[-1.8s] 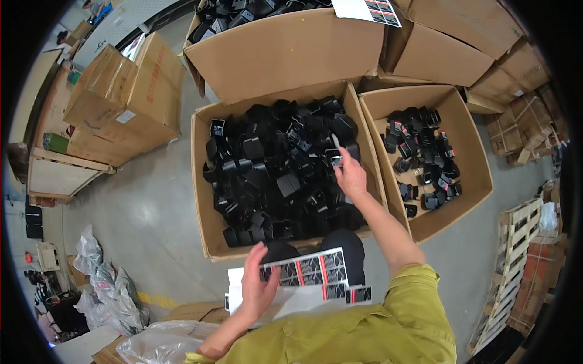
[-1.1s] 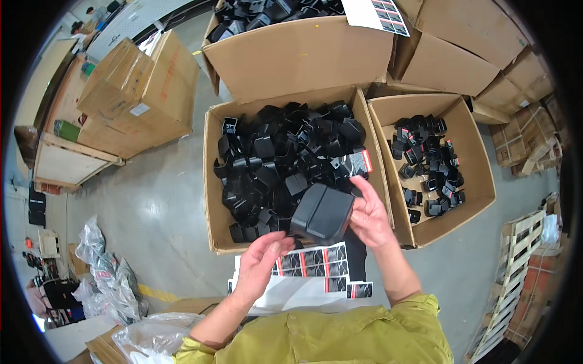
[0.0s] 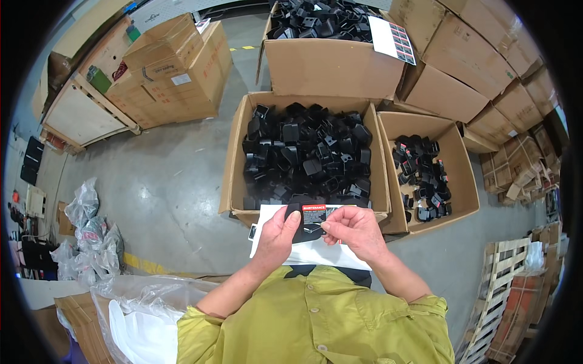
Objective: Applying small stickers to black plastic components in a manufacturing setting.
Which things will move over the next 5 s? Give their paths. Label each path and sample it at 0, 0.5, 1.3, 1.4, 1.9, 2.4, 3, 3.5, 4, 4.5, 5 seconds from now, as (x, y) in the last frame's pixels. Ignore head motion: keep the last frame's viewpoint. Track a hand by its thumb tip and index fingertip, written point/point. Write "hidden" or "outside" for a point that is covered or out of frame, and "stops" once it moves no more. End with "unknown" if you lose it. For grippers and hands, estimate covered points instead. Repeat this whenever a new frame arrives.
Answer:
red and black sticker: hidden hidden hidden hidden hidden hidden hidden hidden (348, 238) (340, 235) (331, 231)
nearly empty white sticker backing strip: (312, 252) (312, 252) (312, 252) (312, 252) (312, 252) (312, 252) (312, 252) (312, 252) (306, 240) (299, 244) (307, 217)
left hand: (298, 213)/(306, 210) (296, 214)/(305, 211) (297, 215)/(307, 212) (296, 216)/(302, 211) (294, 213)/(304, 209) (297, 216)/(301, 213) (296, 218)/(305, 214) (302, 213)/(312, 208) (260, 219)/(260, 211) (260, 226)/(262, 219) (315, 243)/(315, 236)
right hand: (325, 225)/(326, 226) (323, 224)/(325, 225) (322, 224)/(324, 225) (321, 224)/(323, 224) (322, 223)/(323, 224) (320, 223)/(322, 224) (300, 234)/(310, 203) (319, 225)/(322, 199) (403, 188)/(403, 187) (322, 250)/(321, 231) (310, 227)/(312, 230)

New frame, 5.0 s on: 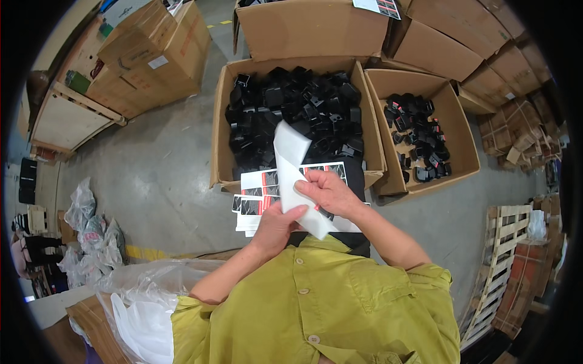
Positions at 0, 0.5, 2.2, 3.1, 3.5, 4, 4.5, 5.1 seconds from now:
black plastic cover: hidden hidden hidden hidden (318, 134) (309, 174) (290, 175) (281, 170)
red and black sticker: (320, 192) (306, 187) (304, 177) (285, 124) (311, 85) (333, 81) (324, 106) (289, 164)
nearly empty white sticker backing strip: (295, 180) (281, 184) (293, 210) stops
left hand: (304, 207)/(304, 199) (291, 197)/(294, 192) (299, 185)/(297, 178) (305, 213)/(297, 193) (291, 193)/(283, 174) (303, 182)/(309, 172) (277, 175)/(287, 162) (271, 173)/(276, 163)
right hand: (297, 189)/(300, 193) (308, 199)/(313, 193) (318, 177)/(319, 177) (301, 136)/(290, 126) (323, 123)/(313, 98) (332, 145)/(326, 105) (321, 160)/(325, 129) (303, 171)/(303, 174)

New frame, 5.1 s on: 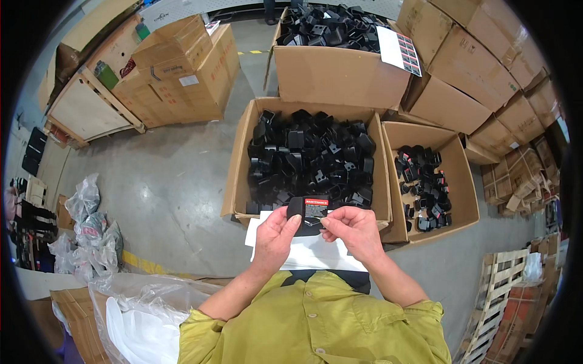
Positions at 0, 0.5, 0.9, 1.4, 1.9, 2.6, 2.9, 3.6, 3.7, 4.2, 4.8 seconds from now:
black plastic cover: (306, 216) (307, 218) (306, 219) (311, 226) (399, 196) hidden hidden hidden hidden hidden hidden
red and black sticker: (315, 212) (315, 213) (314, 213) (318, 223) (411, 192) hidden hidden hidden hidden hidden hidden
nearly empty white sticker backing strip: (305, 250) (305, 250) (305, 250) (305, 250) (305, 250) (307, 242) (144, 238) (194, 340) hidden hidden hidden
strip of red and black stickers: hidden hidden hidden hidden (329, 257) (329, 257) (296, 251) (298, 248) (301, 249) stops
left hand: (297, 218)/(302, 209) (298, 220)/(302, 211) (298, 224)/(300, 213) (299, 232)/(302, 222) (315, 227)/(309, 207) (303, 250)/(306, 237) (143, 254)/(136, 238) (202, 354)/(195, 349) (188, 341)/(189, 343) (93, 268)/(98, 267) (136, 322)/(119, 326)
right hand: (326, 219)/(324, 222) (325, 220)/(324, 223) (323, 220)/(322, 223) (310, 233)/(318, 204) (407, 195)/(404, 196) (340, 220)/(342, 206) (325, 245)/(323, 220) (321, 245)/(319, 225) (330, 246)/(330, 229) (330, 252)/(332, 238) (337, 250)/(338, 239)

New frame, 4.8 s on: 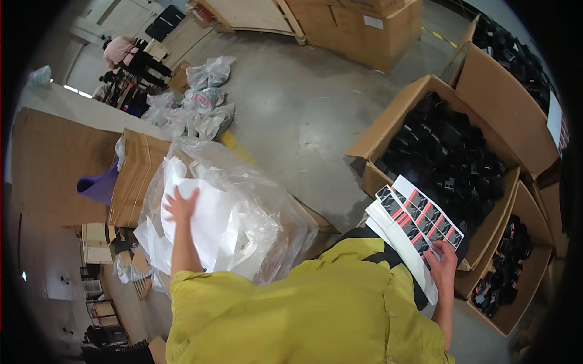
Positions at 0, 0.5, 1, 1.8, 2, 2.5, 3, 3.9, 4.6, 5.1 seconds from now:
red and black sticker: hidden hidden hidden (464, 258) (447, 279) (434, 280) (442, 281) (466, 276) (418, 232) (402, 230)
red and black sticker: hidden hidden hidden hidden hidden hidden hidden hidden (423, 254) (409, 250)
strip of red and black stickers: (408, 232) (400, 230) (413, 243) (452, 285) (432, 302) (422, 303) (423, 300) (454, 296) (411, 259) (397, 261)
strip of red and black stickers: hidden hidden hidden (425, 262) (425, 262) (404, 256) (429, 231) (432, 252) stops
sheet of red and black stickers: (426, 213) (426, 213) (426, 213) (429, 232) (430, 231) (450, 239) stops
left hand: (196, 195)/(175, 189) (206, 212)/(200, 214) (378, 170)/(388, 150) (431, 233)/(430, 226) (433, 231)/(435, 223) (396, 265)/(401, 246) (407, 226)/(424, 208) (440, 314)/(464, 319) (404, 254)/(406, 248) (396, 251)/(398, 246)
right hand: (427, 253)/(434, 245) (412, 248)/(421, 238) (426, 248)/(426, 247) (463, 280)/(461, 281) (449, 293)/(447, 295) (437, 296)/(434, 298) (441, 296)/(439, 296) (468, 297)/(466, 299) (430, 257)/(433, 256) (406, 242)/(409, 241)

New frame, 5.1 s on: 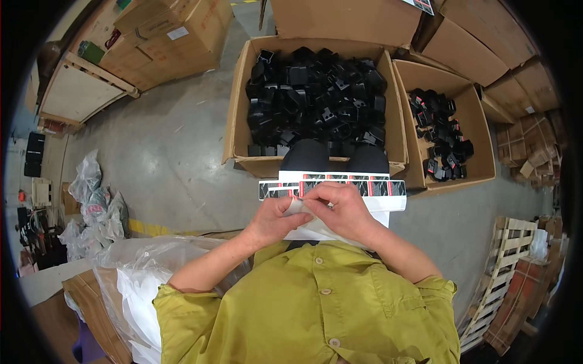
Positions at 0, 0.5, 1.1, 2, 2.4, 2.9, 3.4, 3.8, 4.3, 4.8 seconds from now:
black plastic cover: hidden hidden hidden hidden hidden (331, 96) (338, 88) (342, 163) (331, 173) (329, 174)
red and black sticker: (298, 197) (317, 182) (306, 170) (337, 90) (340, 83) (331, 85) (342, 50) (333, 76) (338, 173) (340, 169)
red and black sticker: (323, 206) (307, 212) stops
left hand: (309, 218)/(310, 211) (267, 218)/(262, 205) (304, 184)/(307, 175) (324, 199)/(317, 176) (322, 196)/(318, 174) (320, 198)/(316, 178) (326, 186)/(316, 160) (341, 172)/(342, 153) (322, 164)/(330, 164) (321, 164)/(329, 165)
right hand: (308, 205)/(312, 202) (330, 182)/(333, 182) (328, 173)/(329, 172) (340, 112)/(343, 93) (345, 103)/(345, 89) (332, 102)/(336, 91) (347, 83)/(346, 62) (345, 149)/(341, 89) (350, 184)/(351, 186) (350, 177)/(351, 181)

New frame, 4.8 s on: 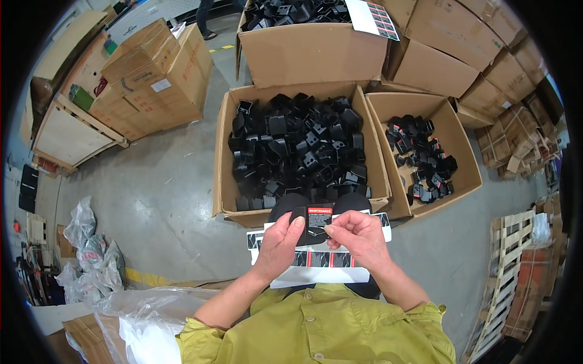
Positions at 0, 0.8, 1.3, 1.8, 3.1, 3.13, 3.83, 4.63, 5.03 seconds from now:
black plastic cover: (310, 226) (310, 226) (306, 226) (304, 225) (327, 220) (328, 219) hidden hidden hidden
red and black sticker: (319, 221) (318, 220) (313, 218) (308, 217) (333, 213) (335, 211) hidden hidden hidden
strip of red and black stickers: (320, 267) (320, 267) (320, 267) (320, 267) (320, 267) (320, 267) (310, 264) (298, 272) (296, 275)
left hand: (301, 218)/(309, 217) (302, 222)/(307, 221) (299, 223)/(306, 218) (305, 223)/(305, 213) (314, 213)/(316, 206) (316, 211)/(319, 202) (261, 241)/(257, 228) (295, 268)/(295, 262) (296, 277)/(298, 271)
right hand: (329, 227)/(331, 231) (327, 227)/(328, 229) (320, 224)/(326, 230) (315, 225)/(324, 227) (332, 211)/(331, 202) (338, 209)/(338, 198) (324, 257)/(323, 238) (302, 273)/(304, 261) (312, 259)/(312, 257)

